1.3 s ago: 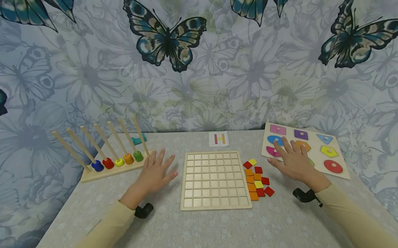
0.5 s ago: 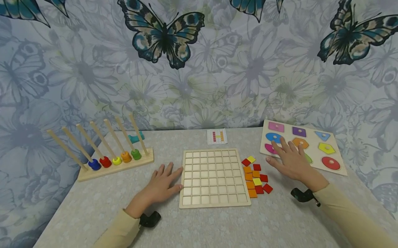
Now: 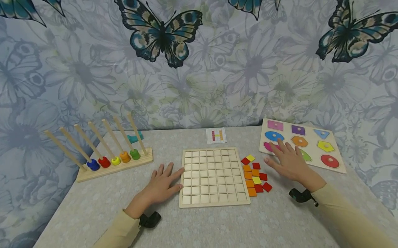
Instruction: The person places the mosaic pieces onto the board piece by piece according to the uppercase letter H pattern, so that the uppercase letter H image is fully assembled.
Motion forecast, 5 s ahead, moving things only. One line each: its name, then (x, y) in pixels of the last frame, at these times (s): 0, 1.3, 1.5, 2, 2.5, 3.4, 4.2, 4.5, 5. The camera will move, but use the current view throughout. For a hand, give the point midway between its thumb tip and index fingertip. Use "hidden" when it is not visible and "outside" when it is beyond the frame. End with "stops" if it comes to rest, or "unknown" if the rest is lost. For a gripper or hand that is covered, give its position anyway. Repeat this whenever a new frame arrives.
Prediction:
red square mosaic tile: (256, 166) (256, 166) (256, 166) (256, 165) (256, 165) (258, 164) (240, 153) (228, 152) (213, 150)
right hand: (262, 152) (254, 163) (253, 165) (251, 167) (251, 167) (252, 165) (233, 155) (222, 153) (208, 151)

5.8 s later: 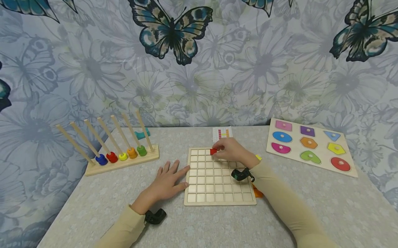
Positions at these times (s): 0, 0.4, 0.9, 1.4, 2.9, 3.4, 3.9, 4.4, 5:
right hand: (208, 153) (206, 155) (204, 156) (204, 158) (208, 155) (234, 159) (260, 171) (264, 177) (264, 176)

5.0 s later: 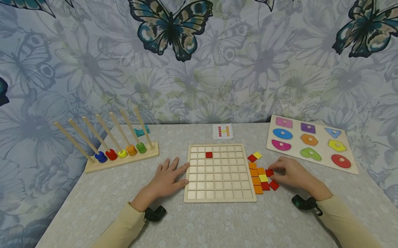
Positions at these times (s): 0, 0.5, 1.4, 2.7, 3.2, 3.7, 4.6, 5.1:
red square mosaic tile: (269, 173) (269, 172) (269, 168) (227, 154) (217, 154) (213, 156) (210, 161) (209, 162)
right hand: (264, 174) (264, 173) (263, 170) (223, 155) (212, 155) (209, 157) (205, 162) (204, 162)

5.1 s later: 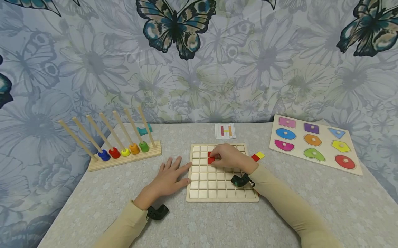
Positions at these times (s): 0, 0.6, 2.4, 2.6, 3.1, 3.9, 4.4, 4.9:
right hand: (206, 161) (206, 160) (251, 157) (252, 157) (250, 158) (248, 158) (252, 161) (252, 160)

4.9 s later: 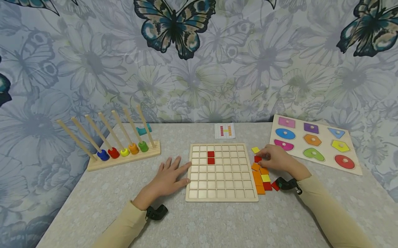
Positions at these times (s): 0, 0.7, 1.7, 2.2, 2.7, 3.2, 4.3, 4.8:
red square mosaic tile: (257, 159) (259, 158) (259, 157) (254, 156) (243, 155) (231, 157) (216, 161) (214, 164)
right hand: (252, 160) (253, 160) (253, 159) (247, 158) (237, 157) (224, 159) (211, 163) (209, 165)

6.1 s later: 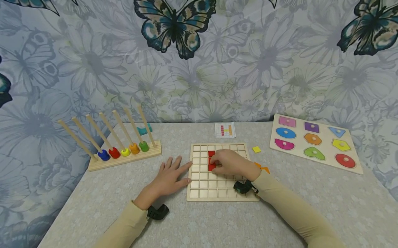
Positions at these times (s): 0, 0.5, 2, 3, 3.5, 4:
red square mosaic tile: (277, 187) (277, 187) (277, 187) (277, 185) (278, 180) (278, 178)
right hand: (207, 168) (207, 168) (263, 173) (270, 185) (271, 182) (273, 180)

